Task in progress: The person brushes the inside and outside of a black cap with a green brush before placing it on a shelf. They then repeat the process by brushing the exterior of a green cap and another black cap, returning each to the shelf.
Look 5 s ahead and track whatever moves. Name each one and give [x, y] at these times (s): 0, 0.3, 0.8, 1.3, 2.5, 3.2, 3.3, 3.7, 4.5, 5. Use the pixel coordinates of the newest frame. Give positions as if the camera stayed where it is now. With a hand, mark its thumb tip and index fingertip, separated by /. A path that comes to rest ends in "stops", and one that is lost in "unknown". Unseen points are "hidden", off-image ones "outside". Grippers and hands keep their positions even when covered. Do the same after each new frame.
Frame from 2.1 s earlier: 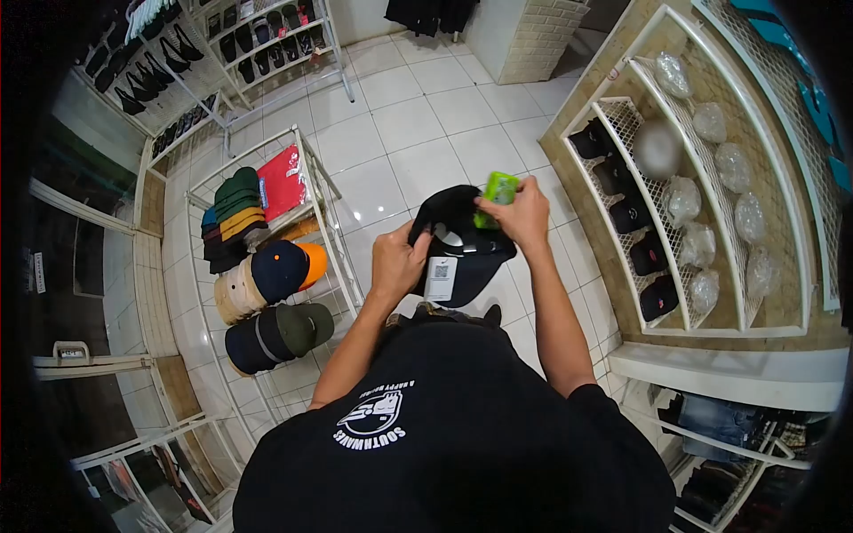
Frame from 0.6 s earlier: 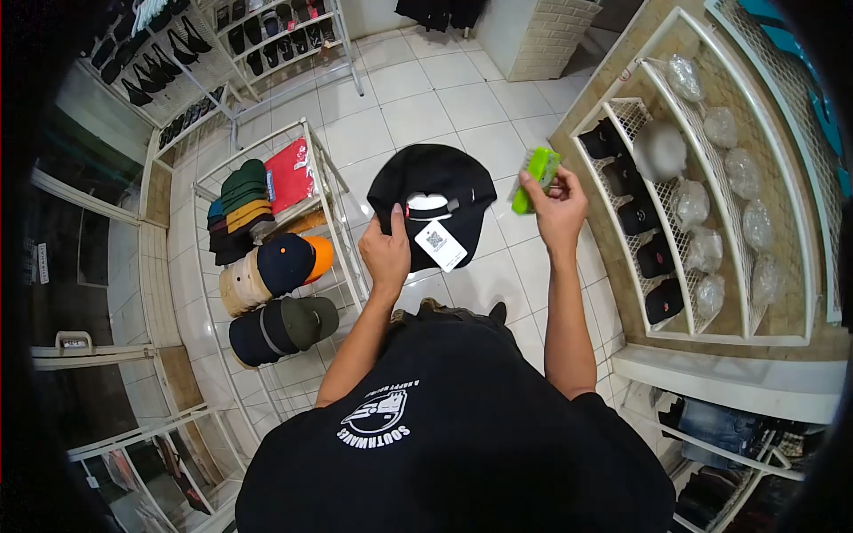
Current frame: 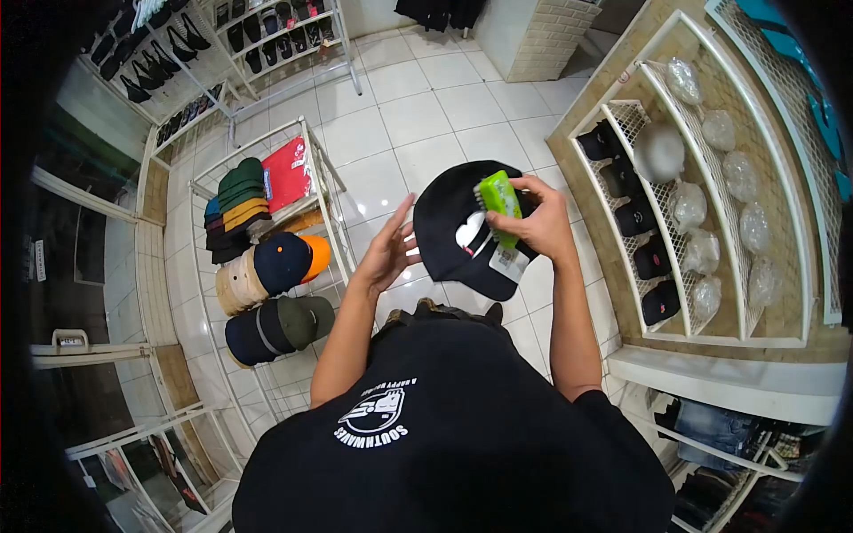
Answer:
black cap with colorful logo: [469, 227] [453, 247] [457, 240] [460, 245] [456, 238] [462, 249] [463, 240] [459, 239] [450, 207] [471, 247]
green cleaning brush: [500, 208] [477, 207] [484, 193] [475, 196] [483, 189] [477, 191] [448, 214] [466, 202] [519, 206] [491, 220]
left hand: [405, 210]/[416, 195] [421, 233]/[437, 232] [438, 246]/[448, 221] [440, 255]/[449, 217] [430, 248]/[444, 210] [436, 259]/[450, 217] [434, 251]/[448, 210] [430, 245]/[444, 206] [411, 207]/[414, 194] [437, 227]/[442, 204]
right hand: [488, 211]/[507, 186] [461, 211]/[495, 188] [466, 192]/[499, 181] [463, 198]/[494, 181] [467, 190]/[494, 163] [464, 197]/[493, 167] [443, 221]/[465, 183] [457, 206]/[480, 172] [522, 207]/[510, 183] [487, 236]/[475, 203]

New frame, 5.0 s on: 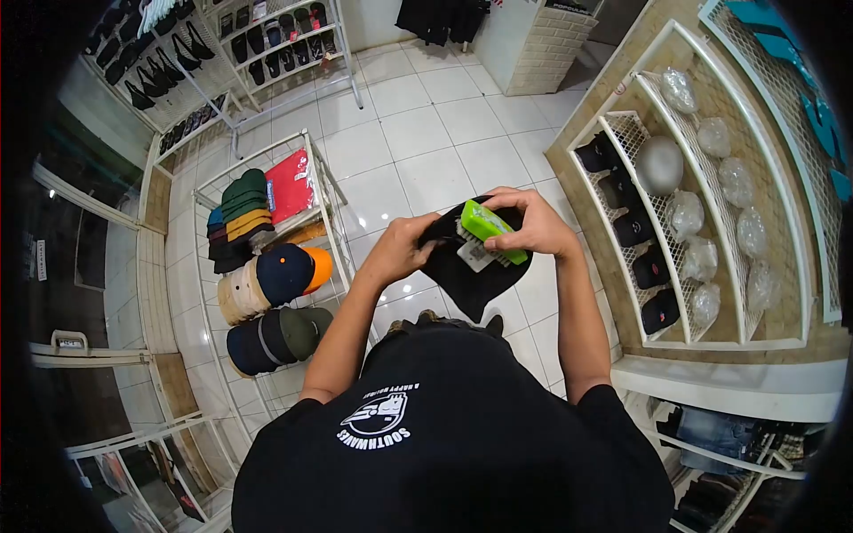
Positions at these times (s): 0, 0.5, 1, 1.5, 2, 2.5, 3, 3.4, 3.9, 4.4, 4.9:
black cap with colorful logo: [473, 257] [456, 233] [468, 244] [476, 240] [472, 249] [464, 238] [475, 236] [474, 237] [469, 249] [474, 234] [475, 249]
green cleaning brush: [492, 231] [501, 197] [443, 207] [442, 207] [462, 189] [442, 209] [446, 203] [443, 222] [467, 192] [448, 214] [466, 198]
left hand: [439, 238]/[445, 216] [426, 229]/[422, 213] [436, 241]/[435, 230] [438, 241]/[440, 225] [444, 246]/[445, 223] [430, 238]/[430, 216] [438, 242]/[439, 221] [435, 243]/[436, 220] [442, 249]/[443, 227] [434, 245]/[436, 225] [443, 246]/[445, 221]
right hand: [488, 247]/[476, 215] [493, 201]/[503, 169] [436, 214]/[448, 180] [434, 213]/[452, 177] [452, 197]/[472, 166] [438, 217]/[454, 181] [438, 207]/[460, 172] [432, 230]/[453, 192] [456, 195]/[476, 167] [438, 220]/[462, 184] [456, 202]/[477, 170]

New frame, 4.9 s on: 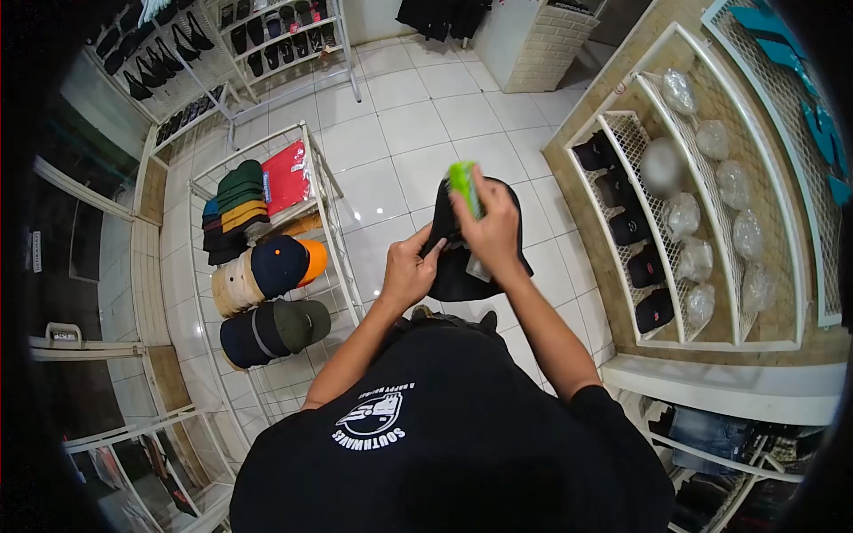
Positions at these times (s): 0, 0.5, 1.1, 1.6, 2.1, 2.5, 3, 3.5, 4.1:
black cap with colorful logo: [473, 243] [454, 225] [453, 247] [447, 248] [444, 241] [443, 239] [446, 250] [446, 251] [439, 247]
green cleaning brush: [465, 191] [489, 191] [469, 188] [480, 189] [482, 205] [463, 208] [460, 188] [479, 185] [479, 203]
left hand: [440, 238]/[444, 213] [430, 227]/[427, 207] [432, 224]/[428, 237] [427, 224]/[423, 237] [422, 220]/[421, 235] [417, 221]/[418, 236] [426, 224]/[424, 240] [426, 234]/[421, 246] [416, 230]/[415, 247]
right hand: [455, 194]/[476, 163] [475, 195]/[497, 164] [459, 196]/[476, 159] [467, 201]/[486, 164] [471, 217]/[484, 180] [459, 221]/[465, 187] [448, 207]/[458, 170] [461, 206]/[478, 170] [468, 215]/[484, 181]

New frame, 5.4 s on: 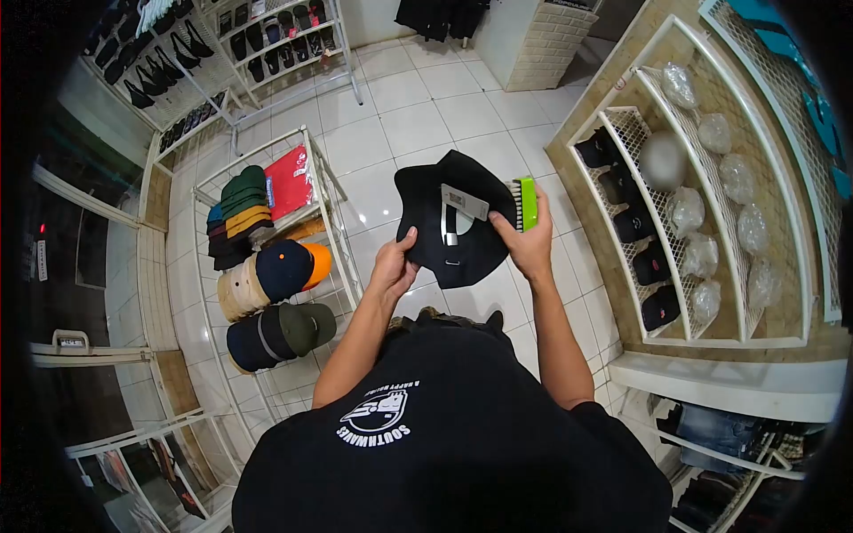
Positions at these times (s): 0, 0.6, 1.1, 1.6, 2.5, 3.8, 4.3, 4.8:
black cap with colorful logo: [454, 219] [466, 249] [459, 257] [491, 250] [581, 217] [684, 199] [630, 172] [591, 156]
green cleaning brush: [524, 204] [503, 186] [473, 209] [486, 215] [661, 257] [798, 206] stops
left hand: [412, 223]/[422, 223] [435, 223]/[430, 229] [441, 228]/[433, 239] [460, 221]/[451, 231] [567, 189]/[558, 193] [678, 177]/[667, 174] [614, 146]/[600, 150] [568, 132]/[558, 148]
right hand: [494, 209]/[527, 175] [486, 204]/[498, 162] [463, 214]/[493, 187] [471, 217]/[506, 199] [659, 256]/[672, 248] [678, 226]/[682, 209] [626, 198]/[627, 180] [580, 180]/[583, 159]

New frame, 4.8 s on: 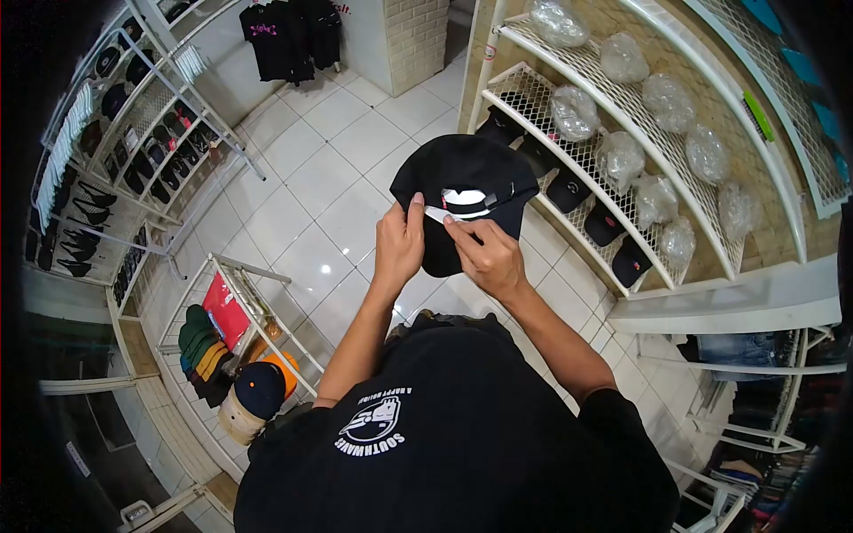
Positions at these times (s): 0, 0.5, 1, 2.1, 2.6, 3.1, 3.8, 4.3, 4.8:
black cap with colorful logo: [461, 199] [459, 201] [467, 204] [476, 222] [484, 232] [463, 219] [500, 204] [549, 202] [586, 175]
left hand: [418, 190]/[419, 207] [416, 191]/[416, 209] [420, 197]/[421, 202] [431, 193]/[430, 217] [445, 197]/[440, 221] [418, 193]/[421, 207] [499, 218]/[499, 218] [532, 197]/[539, 206] [556, 200]/[550, 196]
right hand: [459, 235]/[447, 216] [455, 228]/[437, 206] [468, 219]/[461, 211] [481, 216]/[481, 207] [458, 223]/[467, 208] [512, 224]/[547, 193] [520, 257]/[515, 228] [554, 232]/[555, 217] [583, 194]/[585, 181]

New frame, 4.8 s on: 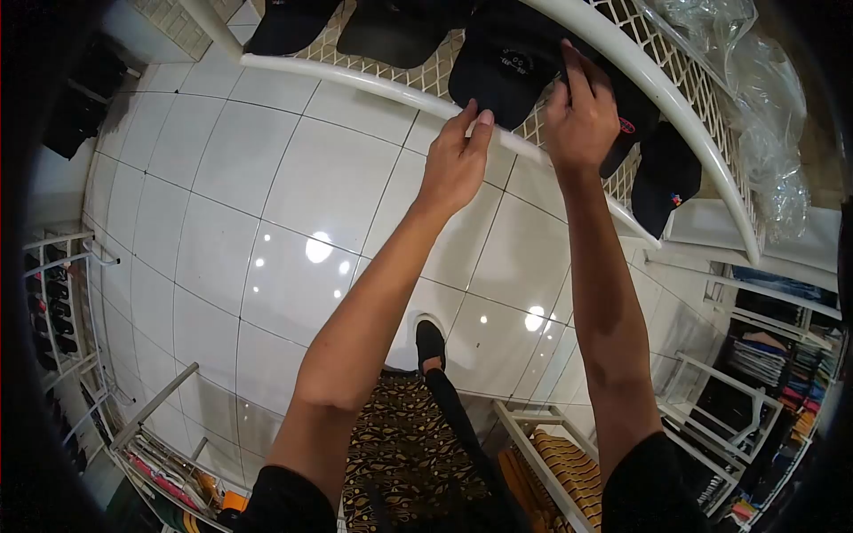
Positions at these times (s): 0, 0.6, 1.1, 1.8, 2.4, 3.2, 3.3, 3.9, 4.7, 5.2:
left hand: [490, 110]/[469, 100] [492, 109]/[475, 97] [400, 261]/[412, 250] outside outside unknown
right hand: [562, 77]/[564, 38] [549, 61]/[549, 30] [459, 237]/[481, 191] outside outside unknown

